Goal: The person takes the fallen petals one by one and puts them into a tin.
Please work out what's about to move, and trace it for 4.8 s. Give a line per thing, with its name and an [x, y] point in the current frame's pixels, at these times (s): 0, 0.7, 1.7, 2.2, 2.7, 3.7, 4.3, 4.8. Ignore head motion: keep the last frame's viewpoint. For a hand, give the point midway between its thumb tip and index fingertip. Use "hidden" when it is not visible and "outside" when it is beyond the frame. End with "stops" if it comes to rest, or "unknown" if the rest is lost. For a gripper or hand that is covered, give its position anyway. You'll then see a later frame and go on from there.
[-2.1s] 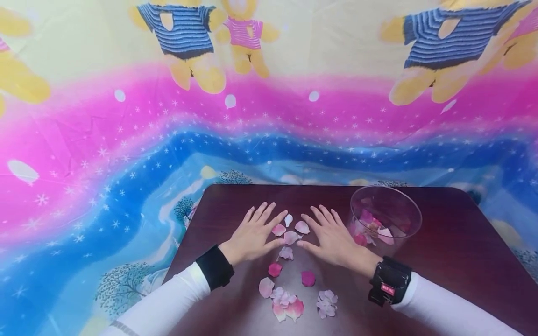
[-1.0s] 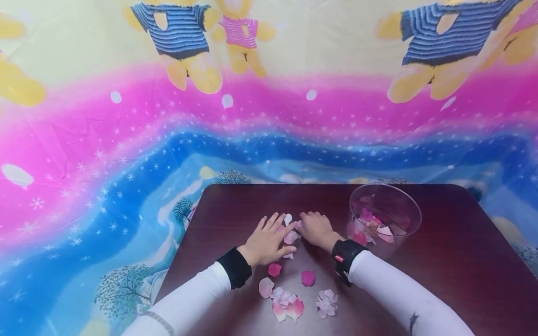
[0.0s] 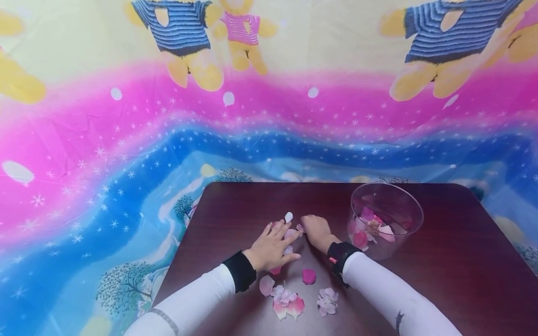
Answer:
pale pink petal: [300, 228] [301, 227] [305, 206] [336, 198] [364, 194] hidden hidden hidden
left hand: [301, 244] [299, 240] [304, 229] unknown
right hand: [304, 228] [305, 225] [310, 202] [345, 196] [372, 194] [344, 195] [310, 223] [301, 226]

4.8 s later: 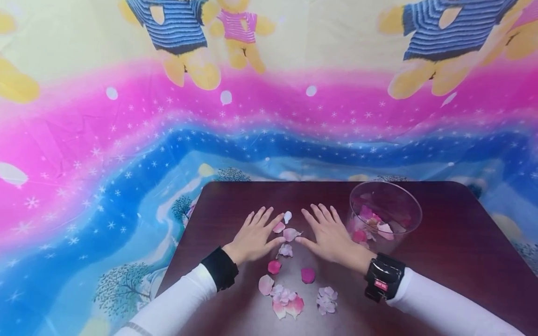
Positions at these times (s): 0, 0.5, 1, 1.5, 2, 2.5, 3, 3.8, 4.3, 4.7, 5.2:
pink and white petal: [279, 227] [279, 227] [278, 226] [278, 226] [276, 224] [275, 213] [283, 214] [312, 201] [343, 198] [361, 199] [363, 198]
left hand: [284, 226] [286, 228] [287, 232] [287, 234] [284, 233] [282, 225] [290, 228] [317, 221] [345, 218] [361, 225] [361, 229]
right hand: [299, 225] [289, 226] [286, 231] [287, 232] [287, 232] [291, 225] [297, 221] [326, 204] [357, 198] [358, 199] [364, 195]

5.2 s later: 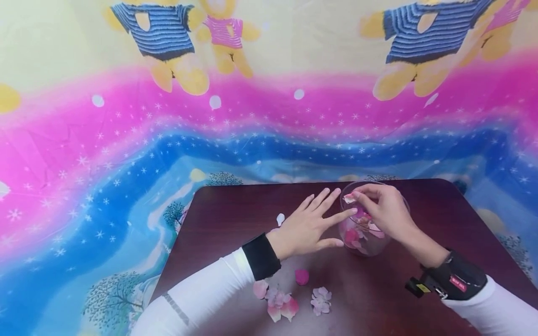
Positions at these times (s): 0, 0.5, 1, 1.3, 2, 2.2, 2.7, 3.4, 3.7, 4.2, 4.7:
pink and white petal: [350, 198] [370, 195] hidden hidden hidden hidden hidden hidden hidden hidden hidden
small lilac blossom petal: [278, 253] [278, 253] [278, 253] [278, 253] [278, 253] [278, 253] [278, 253] [275, 255] [275, 255] [284, 247] [304, 221]
right hand: [352, 195] [373, 193] [368, 206] [356, 205] [296, 244] [289, 248] [282, 251] [280, 255] [280, 256] [290, 243] [311, 220]

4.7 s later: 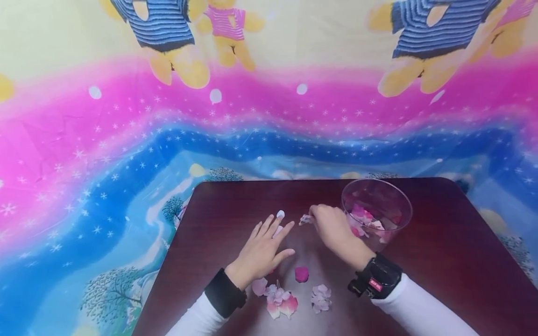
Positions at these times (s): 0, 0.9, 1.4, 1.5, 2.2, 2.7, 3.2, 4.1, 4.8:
small lilac blossom petal: [305, 219] [350, 195] [363, 198] [364, 199] hidden hidden hidden hidden hidden
right hand: [312, 218] [358, 194] [371, 197] [374, 200] [372, 211] [353, 202] [318, 225] [293, 251] [260, 278]

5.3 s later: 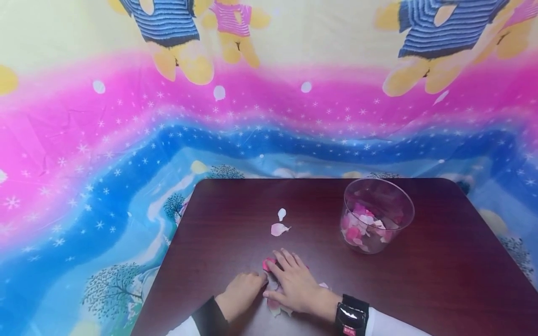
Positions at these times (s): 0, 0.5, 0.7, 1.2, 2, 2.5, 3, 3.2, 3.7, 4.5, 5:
round pale pink petal: [264, 279] [264, 279] [264, 275] [267, 239] [273, 221] [275, 224] [285, 227] [297, 222] [338, 198] hidden hidden
left hand: [261, 287] [259, 287] [259, 282] [264, 242] [272, 226] [276, 227] [279, 230] [286, 233] [320, 249] [314, 246] [305, 240]
right hand: [265, 278] [267, 278] [269, 271] [268, 240] [273, 225] [278, 226] [287, 228] [300, 223] [342, 198] [371, 202] [354, 197]

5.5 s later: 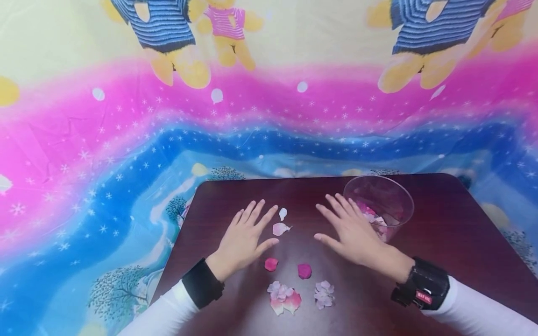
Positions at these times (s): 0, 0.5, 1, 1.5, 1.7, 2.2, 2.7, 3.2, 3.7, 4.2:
small white petal: [282, 214] [282, 214] [282, 214] [282, 214] [282, 212] [282, 214] [281, 217] [282, 207] [282, 215] [303, 203]
right hand: [317, 221] [304, 233] [292, 218] [281, 216] [278, 219] [286, 225] [284, 220] [284, 211] [285, 218] [307, 205]

